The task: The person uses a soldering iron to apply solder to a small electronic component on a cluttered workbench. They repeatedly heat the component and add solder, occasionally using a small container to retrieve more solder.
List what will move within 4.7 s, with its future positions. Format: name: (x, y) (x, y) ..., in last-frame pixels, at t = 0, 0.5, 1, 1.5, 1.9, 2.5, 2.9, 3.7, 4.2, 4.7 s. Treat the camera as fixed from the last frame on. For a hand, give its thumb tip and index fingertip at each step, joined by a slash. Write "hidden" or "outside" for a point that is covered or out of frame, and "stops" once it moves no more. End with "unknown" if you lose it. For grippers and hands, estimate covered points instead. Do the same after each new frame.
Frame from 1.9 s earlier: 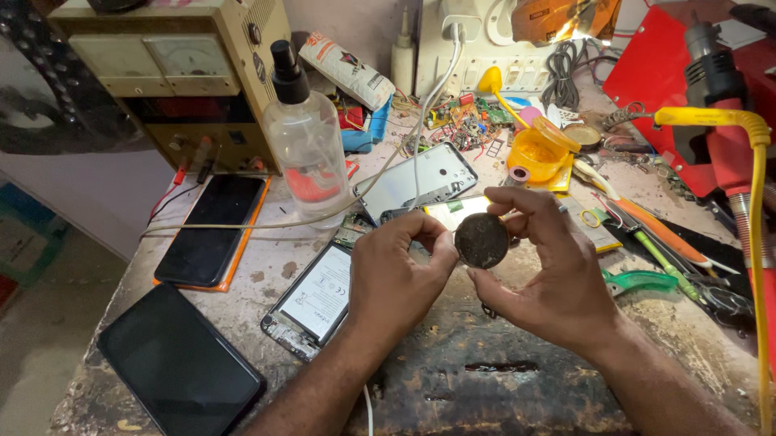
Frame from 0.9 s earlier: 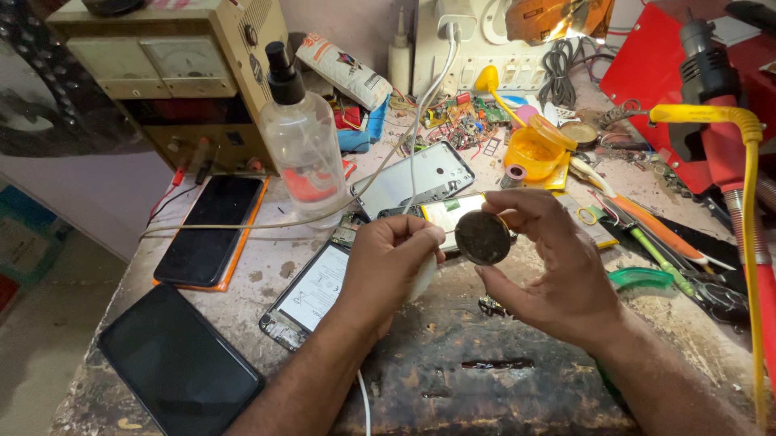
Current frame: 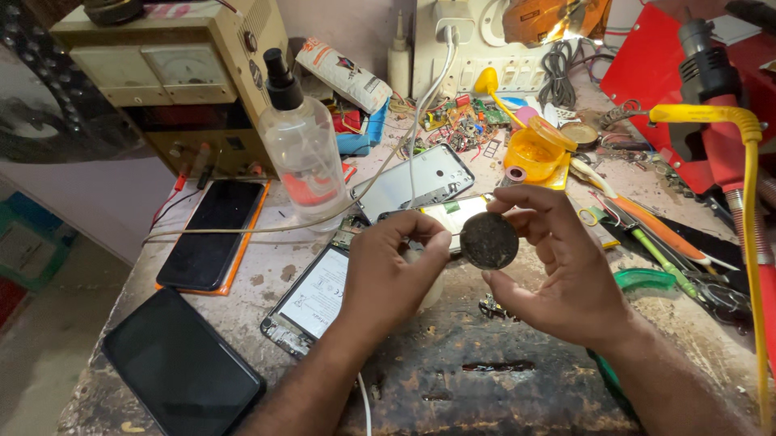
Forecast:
small round metal tin: (489, 241) (489, 239) (512, 212) (480, 161) stops
yellow soldering iron: (677, 114) (677, 114) (677, 114) (677, 114) (677, 114) (698, 112) (752, 333) (704, 348) (706, 346) (698, 341)
solder wire on a white spool: (428, 281) (427, 263) (423, 254) (443, 234) (435, 287) (443, 331) (457, 346) (460, 350) (466, 306) (465, 303)
left hand: (441, 242)/(437, 243) (450, 249)/(444, 240) (450, 238)/(447, 230) (444, 235)/(435, 226) (455, 245)/(457, 243) (477, 288)/(474, 283) (491, 312)/(485, 304) (496, 309)/(489, 303) (492, 313)/(492, 304) (488, 311)/(491, 304)
right hand: (486, 280)/(501, 197) (488, 276)/(499, 196) (506, 245)/(533, 166) (473, 165)/(488, 121) (619, 118)/(665, 119) (660, 116)/(680, 124) outside/(755, 339) (758, 341)/(731, 353) (753, 324)/(723, 333) (751, 328)/(723, 339)

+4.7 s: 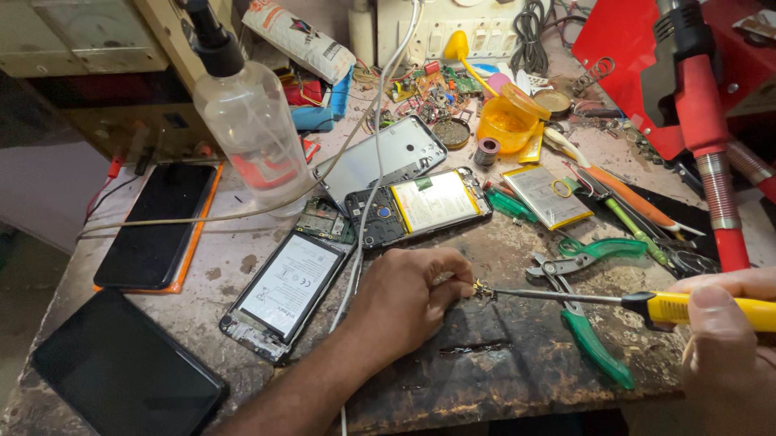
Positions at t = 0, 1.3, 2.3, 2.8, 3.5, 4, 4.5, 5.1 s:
yellow soldering iron: (671, 308) (662, 301) (655, 291) (650, 290) (646, 292) (643, 293) (644, 293) (651, 298)
right hand: (716, 290)/(688, 301) (698, 280)/(691, 291) (679, 257)/(685, 273) (674, 262)/(672, 268) (667, 260)/(668, 273) (667, 266)/(667, 274) (662, 262)/(666, 272) (671, 265)/(670, 276)

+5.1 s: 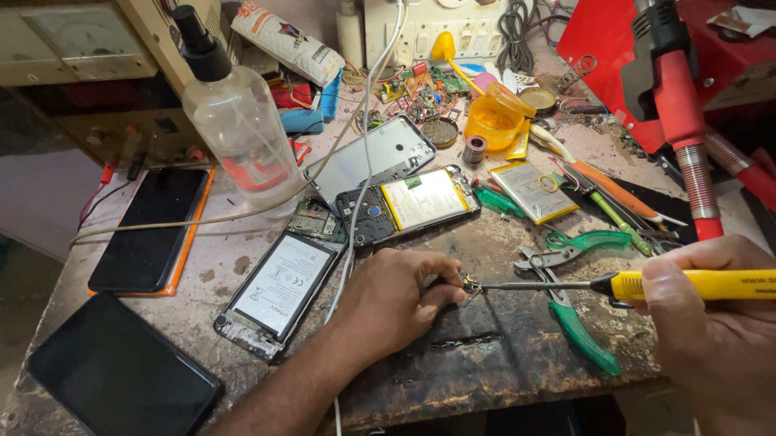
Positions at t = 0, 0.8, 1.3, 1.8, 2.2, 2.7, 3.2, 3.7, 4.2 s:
left hand: (462, 298)/(454, 284) (462, 295)/(454, 281) (461, 292)/(453, 281) (462, 294)/(453, 280) (460, 294)/(452, 283) (462, 295)/(455, 283) (458, 298)/(456, 287) (457, 300)/(453, 289) (449, 310)/(446, 301)
right hand: (655, 255)/(655, 266) (646, 253)/(655, 266) (641, 252)/(651, 266) (640, 249)/(648, 263) (639, 249)/(645, 264) (666, 256)/(670, 267) (654, 252)/(654, 270) (653, 254)/(653, 262) (651, 252)/(652, 260)

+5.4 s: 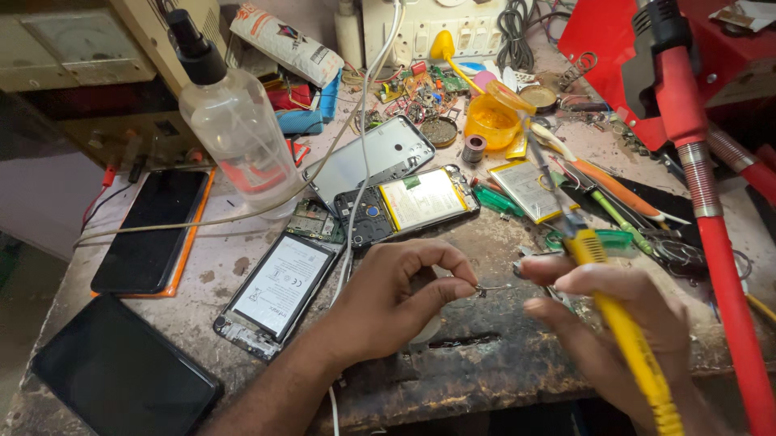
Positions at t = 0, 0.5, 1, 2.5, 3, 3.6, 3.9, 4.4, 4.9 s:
yellow soldering iron: (595, 269) (552, 262) (710, 311) (631, 299) (632, 298) (631, 289) (630, 302) stops
solder wire on a white spool: (424, 326) (431, 309) (442, 284) hidden hidden hidden hidden hidden hidden
left hand: (464, 289)/(465, 289) (464, 292)/(460, 287) (455, 295)/(454, 288) (457, 301)/(447, 298) stops
right hand: (535, 307)/(570, 281) (509, 291)/(528, 267) (707, 315)/(710, 295) (641, 281)/(658, 272) (642, 282)/(658, 267) (648, 269)/(659, 269) (637, 291)/(650, 290) (630, 288)/(644, 285) (628, 292)/(642, 285)

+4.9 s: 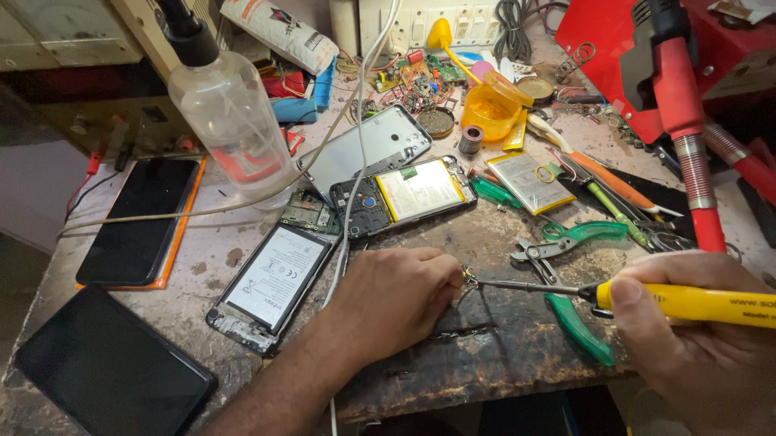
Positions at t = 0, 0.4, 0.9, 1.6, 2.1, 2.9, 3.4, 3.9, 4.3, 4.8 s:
yellow soldering iron: (618, 296) (616, 298) (614, 293) (615, 296) (614, 294) (614, 287) (613, 287) (612, 285) (605, 277) (606, 273)
right hand: (621, 283)/(635, 277) (616, 291)/(633, 277) (616, 284)/(633, 273) (616, 289)/(634, 274) (619, 281)/(634, 277) (619, 271)/(632, 277) (617, 271)/(630, 271) (617, 270)/(631, 269) (606, 260)/(625, 254) (605, 254)/(621, 254)

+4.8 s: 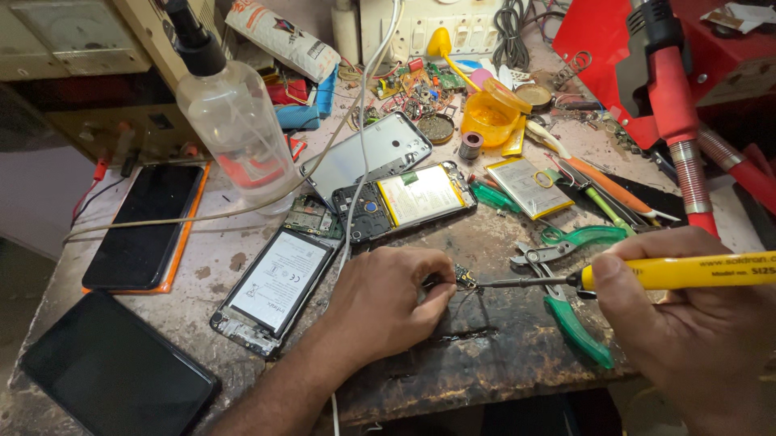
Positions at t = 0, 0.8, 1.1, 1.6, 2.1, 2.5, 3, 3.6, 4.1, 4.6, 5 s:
yellow soldering iron: (605, 277) (646, 268) (699, 289) (569, 266) (556, 260) (634, 284) (516, 258) (686, 328) (644, 313) (626, 302) (619, 292)
solder wire on a white spool: hidden (426, 278) (423, 278) (431, 304) (432, 289) hidden hidden hidden hidden hidden hidden
left hand: (446, 290)/(448, 281) (445, 285)/(444, 279) (439, 290)/(445, 283) (448, 285)/(458, 271) (465, 289)/(461, 277) (453, 286)/(450, 279) (450, 297)/(449, 289) stops
right hand: (603, 258)/(619, 258) (668, 246)/(662, 257) (701, 278)/(682, 282) (507, 308)/(544, 283) (508, 293)/(535, 275) (577, 305)/(602, 257) (482, 295)/(489, 253) (682, 318)/(698, 309) (655, 304)/(669, 312) (623, 284)/(630, 280) (622, 279)/(636, 262)

